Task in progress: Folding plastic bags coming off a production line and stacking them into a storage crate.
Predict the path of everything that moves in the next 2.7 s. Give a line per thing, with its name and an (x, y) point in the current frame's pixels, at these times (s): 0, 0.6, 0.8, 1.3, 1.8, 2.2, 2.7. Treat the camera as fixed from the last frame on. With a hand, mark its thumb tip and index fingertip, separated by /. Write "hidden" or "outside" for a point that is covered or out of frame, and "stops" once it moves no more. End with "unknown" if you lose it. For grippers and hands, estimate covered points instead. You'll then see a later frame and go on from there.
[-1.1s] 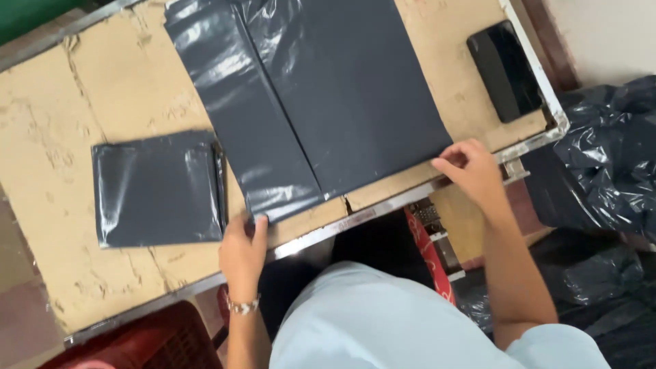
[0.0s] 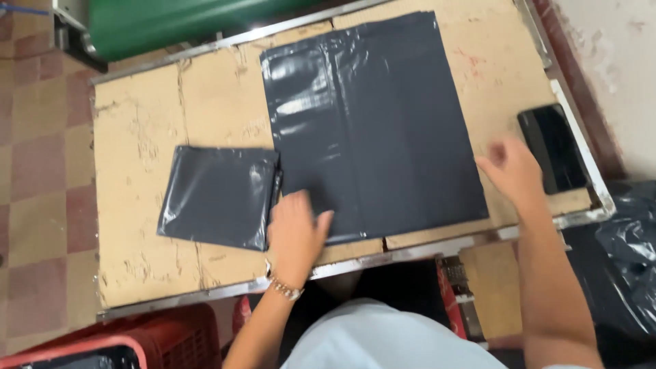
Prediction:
black plastic bag: (369, 128) (365, 127) (368, 136) (375, 172) (378, 176) (433, 184) (458, 170)
left hand: (331, 212)/(306, 199) (327, 112)/(336, 108) (255, 103)/(306, 114) (292, 115)/(284, 123) (339, 232)/(340, 230) (428, 161)/(410, 182) (423, 145)/(406, 128)
right hand: (478, 155)/(486, 143) (405, 39)/(410, 24) (439, 74)/(429, 73) (458, 183)/(442, 190) (415, 240)/(416, 192) (425, 251)/(422, 228) (488, 210)/(467, 204)

